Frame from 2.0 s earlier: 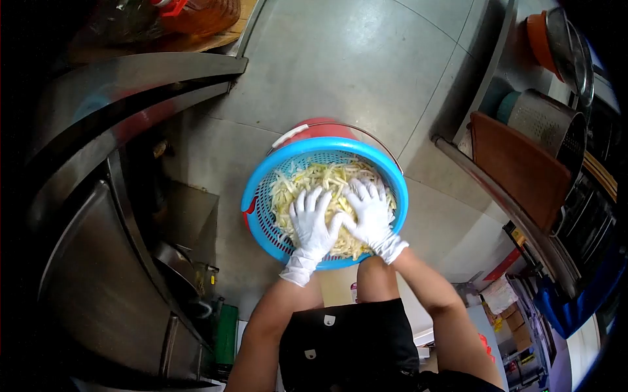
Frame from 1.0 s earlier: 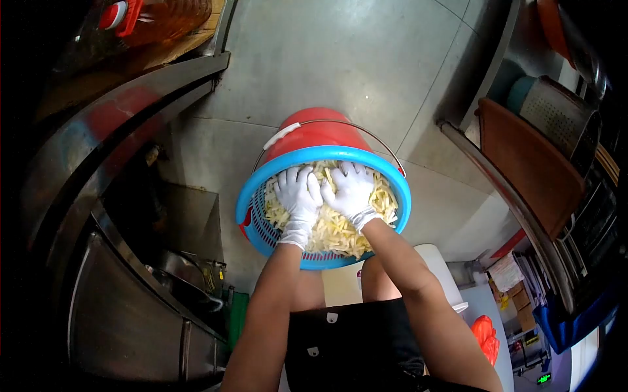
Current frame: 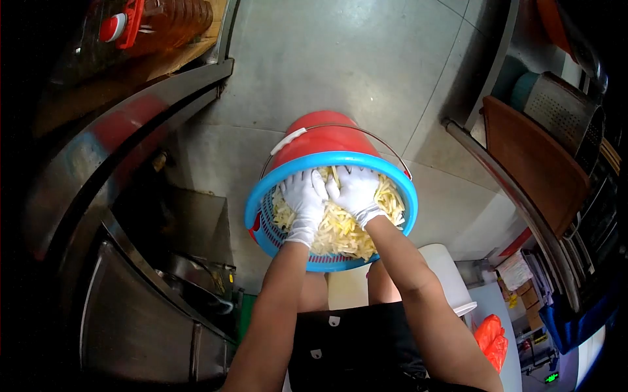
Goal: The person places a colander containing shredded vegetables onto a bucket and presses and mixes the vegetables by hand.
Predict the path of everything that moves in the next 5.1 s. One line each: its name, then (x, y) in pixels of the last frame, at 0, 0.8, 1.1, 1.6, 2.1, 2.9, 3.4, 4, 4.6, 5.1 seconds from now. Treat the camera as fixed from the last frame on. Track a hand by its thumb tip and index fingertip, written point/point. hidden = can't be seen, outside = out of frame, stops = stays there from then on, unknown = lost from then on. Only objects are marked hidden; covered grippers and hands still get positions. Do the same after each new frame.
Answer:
red bucket with wire handle: (325, 135) (325, 135) (325, 135) (325, 135) (325, 135) (325, 135) (325, 135) (325, 135) (351, 135) (347, 137)
left hand: (317, 172)/(313, 165) (314, 170)/(309, 165) (315, 169)/(310, 165) (314, 163)/(308, 162) (317, 169)/(311, 172) (312, 161)/(307, 163) (312, 187)/(308, 168) (302, 199)/(298, 179) (333, 160)/(327, 150) (350, 176)/(338, 161)
right hand: (331, 179)/(337, 166) (330, 176)/(336, 163) (330, 175)/(338, 158) (329, 176)/(339, 161) (329, 172)/(338, 161) (328, 173)/(336, 161) (330, 202)/(341, 176) (384, 243)/(388, 226) (390, 180)/(379, 173) (356, 190)/(351, 171)

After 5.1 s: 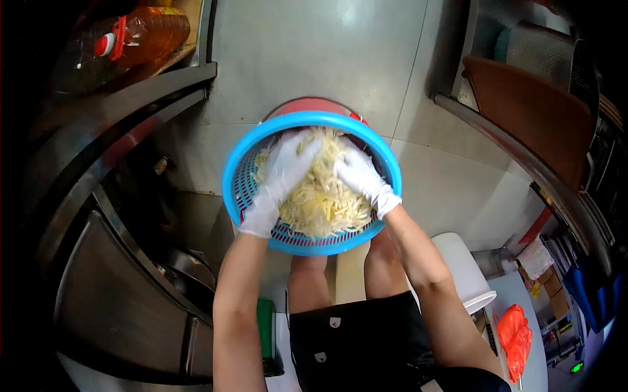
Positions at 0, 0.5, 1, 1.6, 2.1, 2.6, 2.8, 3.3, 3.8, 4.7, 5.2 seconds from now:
shredded pale yellow vegetables: (319, 182) (308, 188) (309, 190) (310, 192) (311, 192) (311, 192) (311, 192) (311, 192) (303, 196) (307, 197) (310, 189)
blue plastic colander: (312, 183) (304, 194) stops
red bucket with wire handle: (312, 106) (299, 118) stops
left hand: (318, 143)/(310, 133) (316, 205)/(302, 189) (304, 186)/(299, 176) (306, 173)/(298, 166) (305, 167)/(295, 161) (303, 163)/(294, 155) (303, 160)/(295, 151) (302, 157)/(293, 149) (292, 175)/(285, 157) (326, 211)/(306, 185) (308, 186)/(303, 177)
right hand: (330, 159)/(327, 143) (316, 213)/(324, 182) (316, 198)/(322, 181) (317, 183)/(321, 169) (316, 176)/(319, 163) (315, 174)/(320, 163) (318, 176)/(321, 163) (317, 174)/(321, 160) (310, 189)/(315, 163) (320, 203)/(320, 174) (318, 190)/(323, 172)

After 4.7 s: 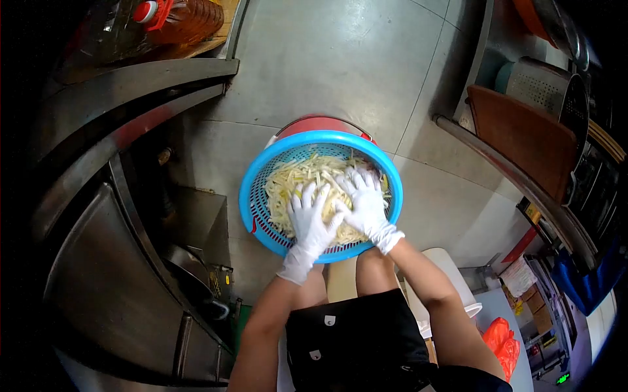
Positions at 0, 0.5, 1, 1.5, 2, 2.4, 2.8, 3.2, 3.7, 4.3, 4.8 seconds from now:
left hand: (343, 212)/(327, 187) (326, 188)/(321, 179) (322, 177)/(318, 171) (320, 170)/(313, 166) (318, 165)/(310, 162) (318, 163)/(310, 156) (317, 160)/(310, 152) (316, 159)/(307, 151) (317, 157)/(308, 147) (317, 152)/(307, 144) (318, 147)/(307, 134)
right hand: (337, 205)/(338, 178) (334, 193)/(341, 176) (335, 181)/(340, 169) (334, 174)/(339, 164) (333, 170)/(338, 156) (331, 169)/(337, 154) (331, 166)/(338, 154) (332, 165)/(338, 154) stops

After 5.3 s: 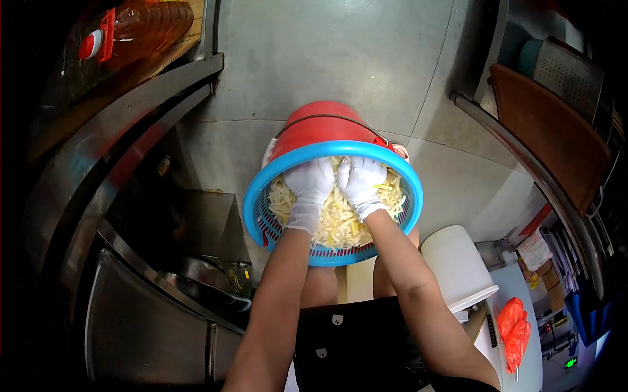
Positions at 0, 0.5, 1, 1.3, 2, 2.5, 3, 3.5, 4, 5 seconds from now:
shredded pale yellow vegetables: (337, 202) (337, 202) (334, 202) (335, 203) (338, 213) (337, 199) (328, 182) (322, 187) (328, 178) (318, 179)
blue plastic colander: (333, 204) (333, 204) (333, 204) (333, 204) (333, 204) (330, 200) (326, 184) (318, 192) stops
red bucket with wire handle: (326, 125) (326, 125) (326, 125) (326, 125) (326, 125) (334, 117) (324, 113) (311, 109) (294, 105) (294, 105)
left hand: (324, 150)/(314, 141) (326, 147)/(315, 137) (329, 147)/(317, 141) (328, 149)/(318, 148) (309, 188)/(306, 169) (291, 186)/(288, 171) (290, 214)/(276, 196) (290, 180)/(289, 157) (313, 128)/(312, 113) (322, 188)/(307, 171)
right hand: (343, 164)/(349, 152) (340, 162)/(349, 154) (339, 158)/(346, 154) (341, 157)/(348, 152) (347, 228)/(352, 201) (391, 210)/(378, 196) (365, 142)/(356, 135) (356, 122)/(349, 118) (332, 118)/(339, 114) (324, 193)/(326, 165)

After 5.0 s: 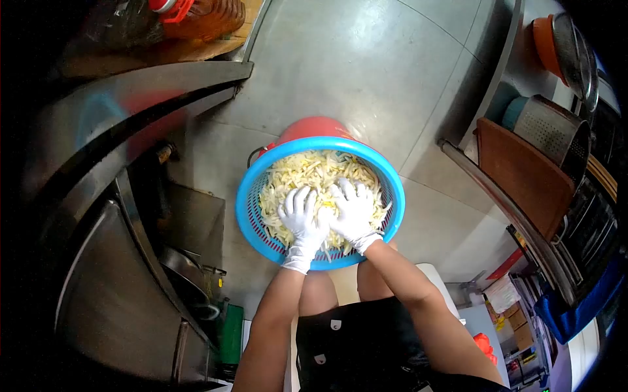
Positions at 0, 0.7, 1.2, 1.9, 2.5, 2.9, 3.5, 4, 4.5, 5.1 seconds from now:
left hand: (325, 207)/(313, 191) (319, 196)/(310, 184) (319, 192)/(309, 182) (317, 188)/(306, 180) (315, 186)/(305, 180) (315, 185)/(306, 180) (316, 184)/(304, 176) (312, 178)/(302, 173) (298, 189)/(289, 169) (300, 170)/(296, 156)
right hand: (324, 213)/(331, 189) (322, 203)/(330, 181) (321, 199)/(330, 182) (323, 195)/(329, 179) (322, 195)/(330, 182) (322, 195)/(330, 183) (320, 191)/(328, 178) (322, 187)/(327, 171) (304, 200)/(301, 175) (301, 162)/(311, 163)

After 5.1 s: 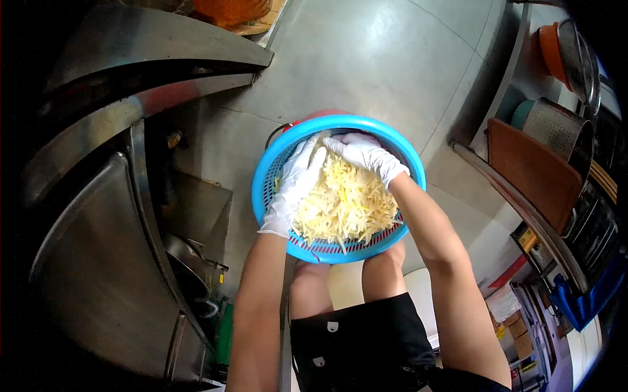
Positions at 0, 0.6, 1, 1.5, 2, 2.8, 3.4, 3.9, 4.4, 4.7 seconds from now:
left hand: (322, 149)/(317, 137) (359, 214)/(339, 178) (339, 200)/(336, 184) (335, 186)/(332, 174) (332, 177)/(327, 169) (329, 171)/(323, 166) (329, 169)/(322, 171) (328, 168)/(321, 170) (328, 164)/(321, 168) (325, 162)/(320, 166)
right hand: (324, 141)/(331, 146) (344, 201)/(350, 176) (345, 201)/(349, 181) (344, 189)/(346, 170) (342, 181)/(345, 166) (341, 175)/(347, 166) (341, 175)/(347, 168) (339, 172)/(347, 167) (339, 169)/(347, 164) (338, 169)/(346, 162)

